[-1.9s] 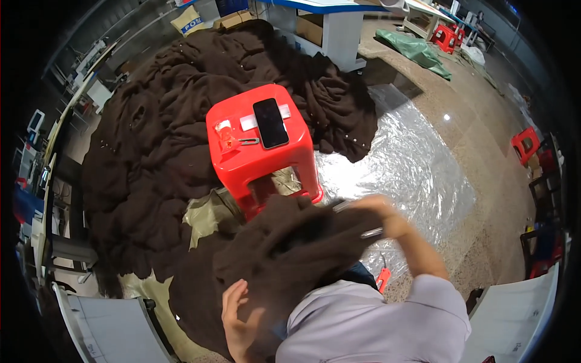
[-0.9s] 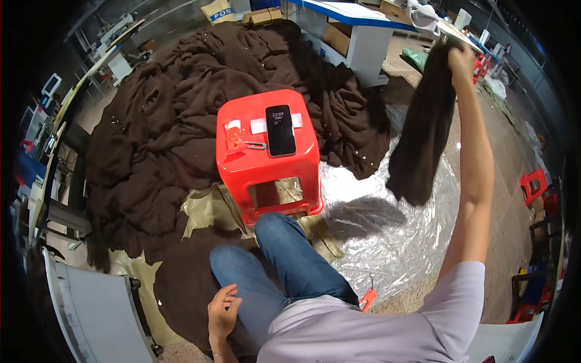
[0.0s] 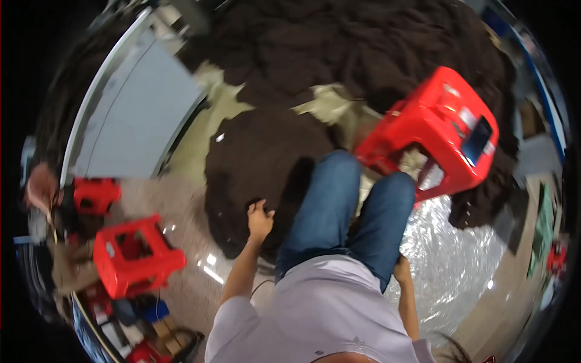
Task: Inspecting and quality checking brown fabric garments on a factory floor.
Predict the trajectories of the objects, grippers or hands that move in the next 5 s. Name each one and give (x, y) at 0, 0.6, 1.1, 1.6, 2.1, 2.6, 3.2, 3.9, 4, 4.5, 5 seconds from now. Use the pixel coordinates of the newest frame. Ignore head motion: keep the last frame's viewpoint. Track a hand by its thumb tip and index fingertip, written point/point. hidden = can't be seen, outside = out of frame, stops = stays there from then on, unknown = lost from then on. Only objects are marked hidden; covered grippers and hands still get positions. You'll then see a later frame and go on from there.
brown knit cardigan: (263, 172) (260, 168) (294, 172) (397, 264) (357, 212) (364, 213) (349, 214) (367, 215) (378, 212) (372, 211) (374, 209)
left hand: (272, 213)/(264, 201) (255, 205)/(250, 204) (290, 199)/(288, 163) (328, 266)/(330, 244) (272, 198)/(273, 195) (267, 192)/(270, 187) (276, 187)/(276, 184) (327, 207)/(329, 197) (344, 219)/(348, 210) (336, 198)/(338, 191) (346, 210)/(349, 208)
right hand: (392, 260)/(392, 252) (405, 233)/(405, 230) (312, 231)/(309, 225) (537, 277)/(547, 258) (412, 217)/(427, 208) (429, 213)/(425, 205) (413, 218)/(420, 214) (408, 248)/(403, 240) (377, 248)/(370, 240) (354, 236)/(352, 225) (357, 228)/(361, 222)

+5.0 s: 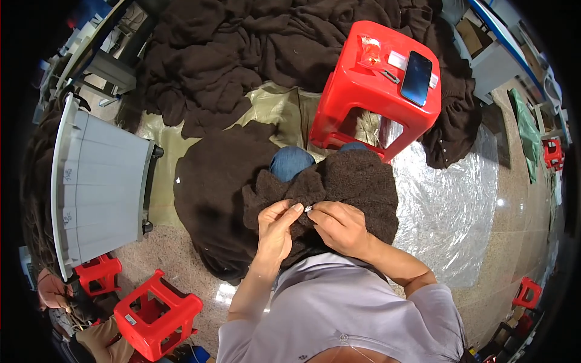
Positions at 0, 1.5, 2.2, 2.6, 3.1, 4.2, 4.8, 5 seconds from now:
brown knit cardigan: (331, 192) (331, 190) (323, 200) (324, 199) (323, 200) (322, 201) (321, 202) (326, 193)
left hand: (300, 206)/(302, 203) (306, 217)/(308, 205) (298, 216)/(298, 211) (301, 213)/(301, 207) (292, 210)/(293, 203) (295, 210)/(295, 201) (299, 210)/(298, 204) (290, 202)/(291, 196)
right hand: (318, 219)/(315, 213) (318, 214)/(320, 208) (304, 210)/(309, 208) (308, 196)/(314, 200) (305, 206)/(310, 207) (305, 199)/(309, 202) (303, 200)/(308, 203) (296, 208)/(302, 206)

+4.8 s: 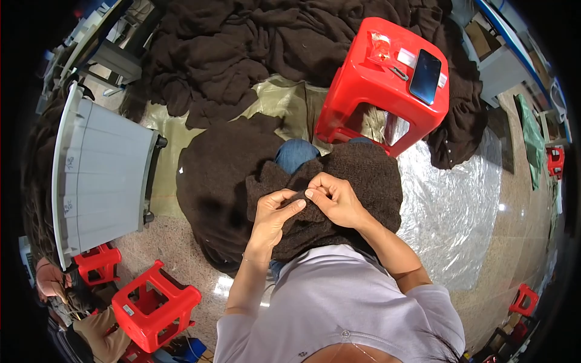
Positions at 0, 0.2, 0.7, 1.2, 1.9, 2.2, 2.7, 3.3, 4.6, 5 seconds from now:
brown knit cardigan: (327, 195) (331, 187) (330, 199) (331, 197) (334, 189) (336, 186) (338, 188) (337, 188) (325, 198) (315, 204)
left hand: (304, 203)/(303, 197) (295, 195)/(297, 189) (264, 191)/(268, 184) (302, 188)/(303, 181) (309, 208)/(309, 203) (302, 207)/(305, 206) (308, 209)/(310, 210) (310, 214)/(309, 211) (250, 220)/(247, 218) (233, 215)/(234, 213)
right hand: (309, 193)/(313, 196) (301, 201)/(307, 199) (375, 189)/(375, 180) (364, 208)/(360, 197) (335, 213)/(322, 200) (324, 225)/(329, 219) (322, 228)/(327, 219) (327, 222)/(330, 214) (316, 250)/(324, 236) (337, 211)/(334, 214)

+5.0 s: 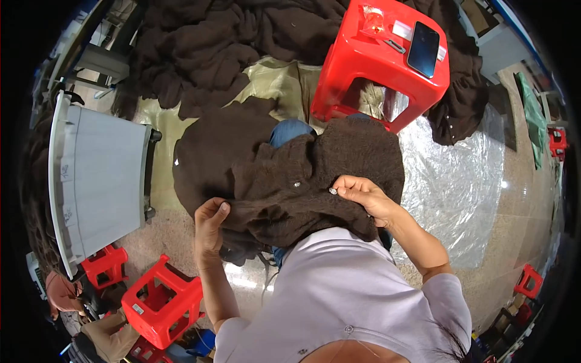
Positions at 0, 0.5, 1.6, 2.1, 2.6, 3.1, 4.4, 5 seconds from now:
brown knit cardigan: (313, 186) (311, 181) (340, 191) (336, 191) (336, 191) (333, 192) (341, 185) (339, 184)
left hand: (229, 204)/(230, 202) (249, 190)/(256, 185) (331, 172)/(332, 167) (327, 169)/(325, 160) (324, 173)/(321, 163) (317, 163)/(315, 157) (331, 174)/(329, 164) (323, 185)/(324, 183)
right hand: (337, 192)/(334, 196) (356, 190)/(351, 181) (339, 170)/(343, 168) (332, 158)/(335, 164) (333, 153)/(335, 157) (325, 164)/(329, 165) (347, 182)/(345, 174) (338, 199)/(344, 187)

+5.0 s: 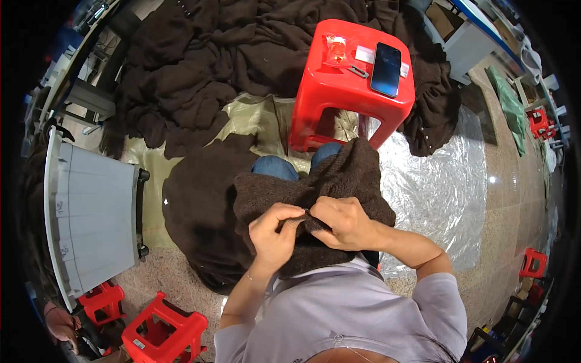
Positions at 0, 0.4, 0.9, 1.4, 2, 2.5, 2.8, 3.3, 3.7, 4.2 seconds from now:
left hand: (300, 215)/(300, 214) (302, 209)/(303, 203) (283, 207)/(284, 203) (298, 209)/(298, 203) (280, 197)/(280, 189) (259, 199)/(261, 192) (287, 202)/(288, 194) (295, 207)/(299, 203) (297, 209)/(294, 199) (294, 217)/(292, 214)
right hand: (315, 227)/(318, 215) (317, 215)/(313, 203) (328, 200)/(316, 180) (303, 193)/(305, 197) (302, 212)/(304, 201) (367, 192)/(364, 177) (345, 209)/(341, 201) (315, 218)/(311, 214) (313, 214)/(303, 205) (307, 226)/(316, 221)

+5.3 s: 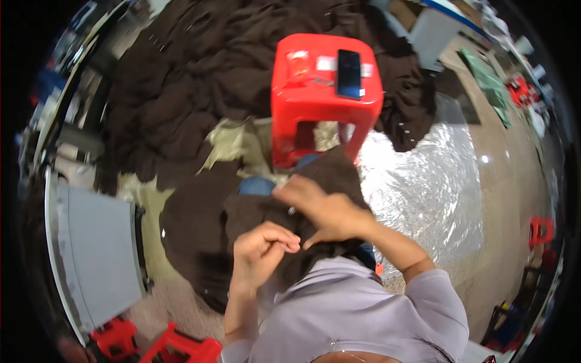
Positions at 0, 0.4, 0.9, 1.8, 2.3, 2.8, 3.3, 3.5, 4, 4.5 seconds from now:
brown knit cardigan: (295, 213) (318, 216) (460, 206) hidden hidden hidden hidden hidden hidden hidden
brown knit cardigan: (195, 227) (195, 227) (195, 227) (195, 227) (206, 239) (193, 247) (173, 259) (181, 256) (273, 261) (298, 216)
left hand: (277, 239)/(282, 235) (222, 224)/(224, 221) (231, 216)/(233, 215) (222, 231)/(225, 229) (237, 284)/(229, 286) (224, 276)/(226, 281) (221, 265)/(221, 258) (226, 264)/(208, 253) (236, 270)/(243, 264) (220, 242)/(220, 245)
right hand: (314, 234)/(288, 195) (387, 216)/(384, 205) (503, 203)/(503, 194) (406, 162)/(410, 149) (384, 232)/(381, 227) (343, 188)/(341, 183) (249, 266)/(238, 253) (280, 287)/(277, 278) (411, 145)/(401, 128) (352, 179)/(358, 171)

